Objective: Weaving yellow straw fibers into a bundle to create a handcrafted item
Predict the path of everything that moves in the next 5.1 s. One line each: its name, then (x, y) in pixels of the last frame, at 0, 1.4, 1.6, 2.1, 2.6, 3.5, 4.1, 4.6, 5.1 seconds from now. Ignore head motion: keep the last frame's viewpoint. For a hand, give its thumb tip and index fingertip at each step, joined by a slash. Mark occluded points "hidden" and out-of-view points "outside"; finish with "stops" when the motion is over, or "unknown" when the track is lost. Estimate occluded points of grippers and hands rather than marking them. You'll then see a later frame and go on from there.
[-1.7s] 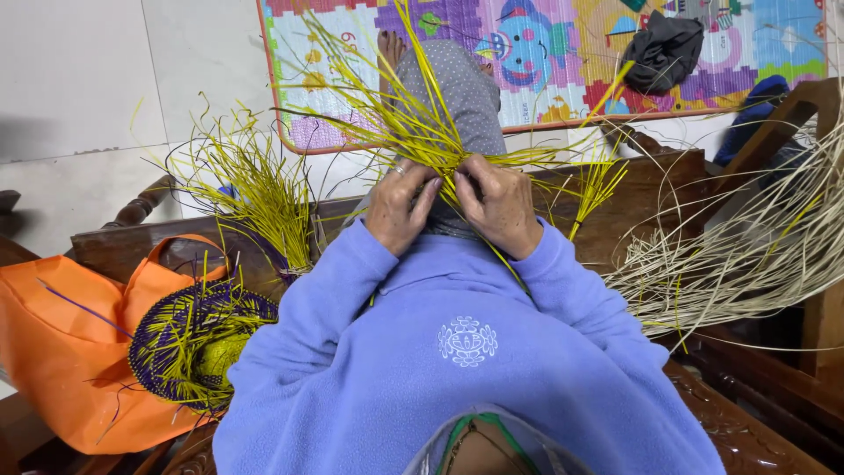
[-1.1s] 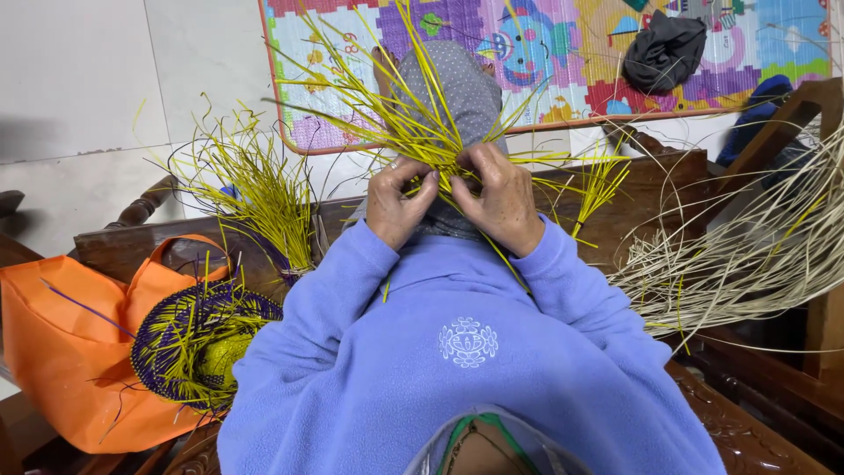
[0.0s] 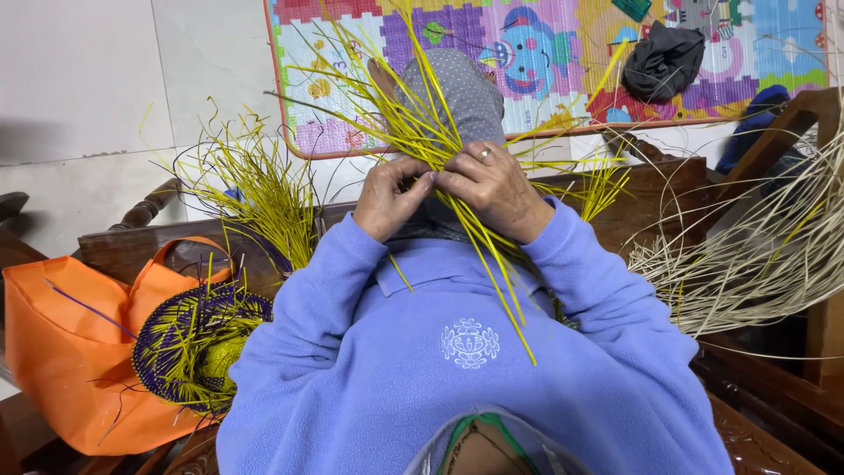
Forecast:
left hand: (433, 175)/(434, 176) (447, 179)/(446, 175) (452, 186)/(442, 175) (447, 185)/(440, 179) (443, 176)/(444, 174) (443, 183)/(439, 182) (442, 182)/(441, 180) (443, 179)/(441, 182) (452, 184)/(445, 178)
right hand: (440, 183)/(438, 178) (450, 184)/(448, 183) (445, 166)/(442, 170) (452, 173)/(442, 166) (449, 189)/(446, 185) (455, 173)/(450, 169) (451, 189)/(449, 189) (457, 185)/(455, 188) (452, 178)/(455, 169)

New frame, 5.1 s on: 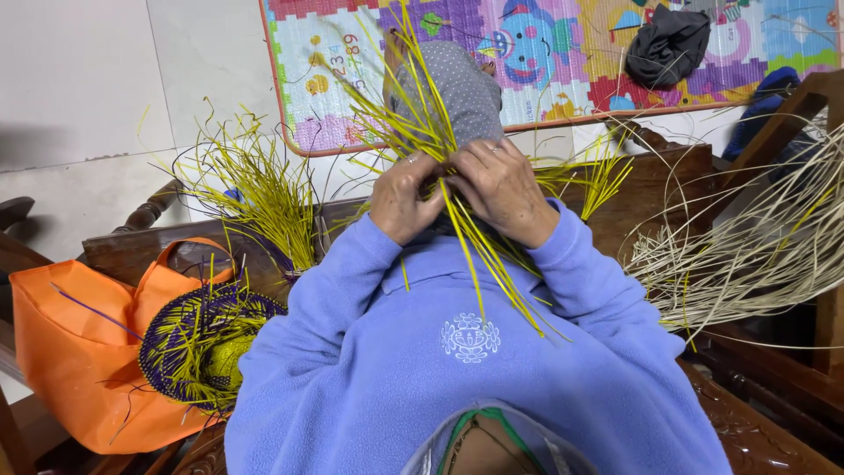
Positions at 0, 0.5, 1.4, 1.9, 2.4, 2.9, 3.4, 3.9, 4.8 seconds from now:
partly woven yellow straw piece: (443, 160) (449, 166) (455, 170) (464, 172) (482, 177) stops
small tied yellow straw bundle: (583, 220) (583, 220) (583, 220) (583, 220) (571, 248) (742, 175) (756, 92) (679, 78) (668, 69)
left hand: (450, 180)/(444, 174) (442, 166)/(441, 175) (451, 178)/(440, 181) (445, 174)/(437, 183) (416, 187)/(412, 175) (330, 190)/(304, 158) (475, 200)/(486, 195) (519, 177)/(545, 144) (514, 188)/(526, 176)
right hand: (449, 174)/(452, 165) (453, 198)/(456, 196) (448, 228)/(455, 216) (548, 218)/(547, 207) (548, 246)/(571, 248) (720, 156)/(725, 166) outside outside outside/(731, 22)

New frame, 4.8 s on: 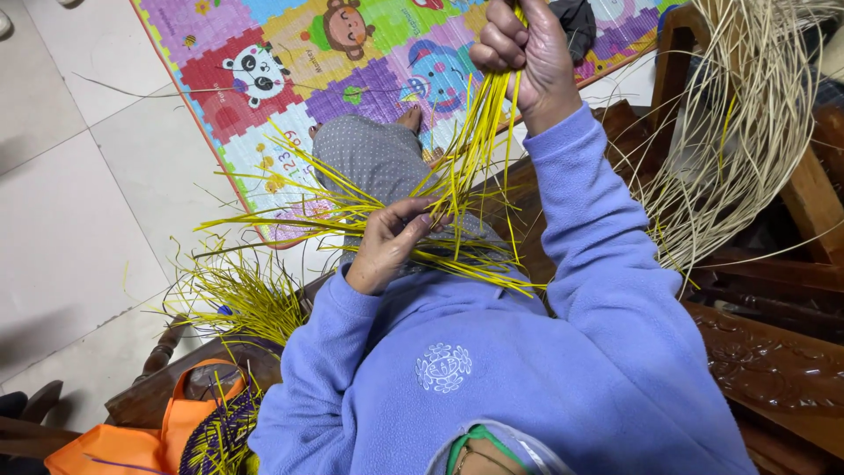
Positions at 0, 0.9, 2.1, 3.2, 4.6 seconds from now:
small tied yellow straw bundle: (498, 79) (511, 74) (528, 75) (509, 223) (509, 223)
single yellow straw strand: hidden hidden (477, 170) (404, 152) (403, 221)
left hand: (430, 218)/(438, 203) (469, 239)/(456, 216) (437, 239)/(441, 239) (375, 251)/(378, 243) (351, 269)/(356, 259)
right hand: outside/(527, 26) outside/(541, 26) outside/(552, 9) (541, 270)/(569, 259) (438, 193)/(430, 201)

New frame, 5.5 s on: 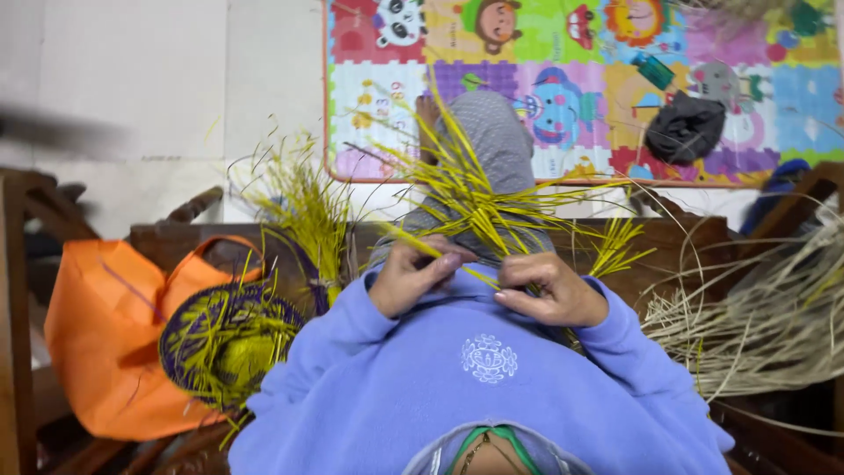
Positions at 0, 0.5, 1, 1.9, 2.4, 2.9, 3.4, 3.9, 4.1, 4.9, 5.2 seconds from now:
single yellow straw strand: (464, 268) (463, 241) (489, 243) (481, 197) hidden hidden hidden hidden hidden hidden hidden
left hand: (456, 257)/(467, 254) (415, 207)/(432, 212) (412, 204)/(431, 208) (388, 226)/(403, 230) (459, 220)/(451, 206) (467, 213)/(464, 211) (463, 214)/(461, 218) (464, 219)/(465, 217) (465, 216)/(468, 213) (472, 215)/(467, 216) (472, 207)/(469, 213)
right hand: (495, 294)/(497, 301) (548, 301)/(537, 307) (597, 297)/(579, 306) (596, 166)/(587, 160) (482, 212)/(490, 210) (476, 209)/(486, 212) (477, 224)/(480, 207) (470, 211)/(467, 207) (475, 221)/(472, 216) (482, 209)/(480, 192) (488, 226)/(488, 226)

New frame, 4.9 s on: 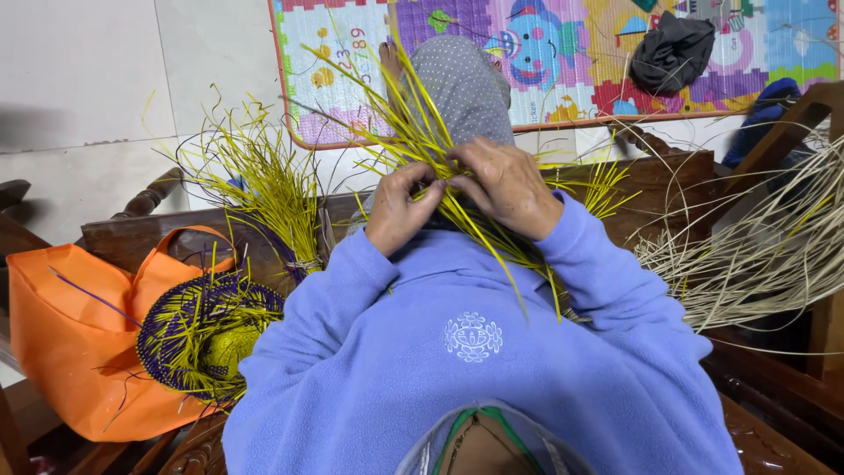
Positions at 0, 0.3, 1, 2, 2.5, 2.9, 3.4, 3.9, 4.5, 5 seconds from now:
partly woven yellow straw piece: (446, 166) (454, 167) (466, 166) (463, 163) (463, 162) (463, 160) (473, 166) (463, 164) stops
left hand: (443, 183)/(439, 184) (443, 173)/(441, 180) (470, 185)/(462, 182) (466, 189)/(463, 176) (465, 182)/(464, 173) (471, 185)/(465, 172) (465, 182)/(464, 172) (463, 189)/(463, 177) (469, 183)/(467, 172) (465, 189)/(461, 178)
right hand: (453, 177)/(449, 159) (461, 196)/(460, 196) (474, 205)/(479, 201) (465, 189)/(455, 178) (459, 198)/(469, 197) (448, 188)/(455, 185) (491, 180)/(492, 177) (446, 185)/(455, 183) (467, 184)/(471, 186) (438, 188)/(453, 185)

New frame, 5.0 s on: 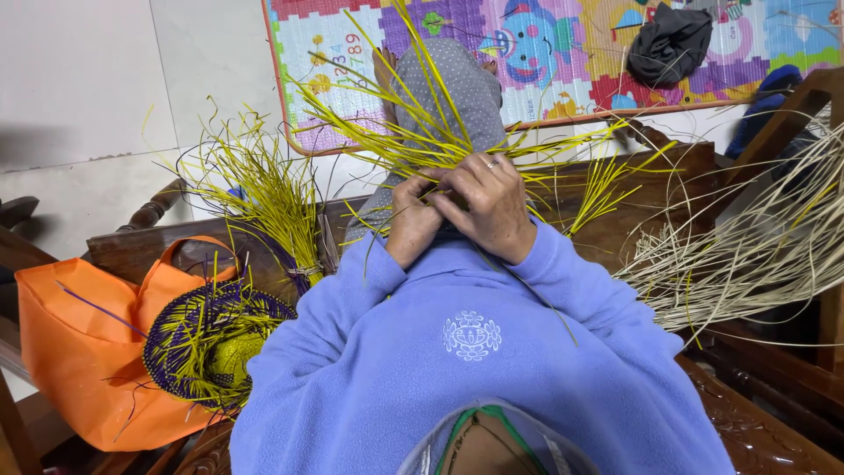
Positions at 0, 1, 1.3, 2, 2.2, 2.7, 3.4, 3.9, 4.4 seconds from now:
right hand: (430, 191)/(444, 188) (438, 188)/(446, 191) (447, 183)/(452, 184) (461, 176)/(463, 175) (452, 187)/(453, 185) (466, 192)/(464, 189) (460, 191)/(453, 182) (464, 199)/(461, 186) (415, 261)/(410, 258)

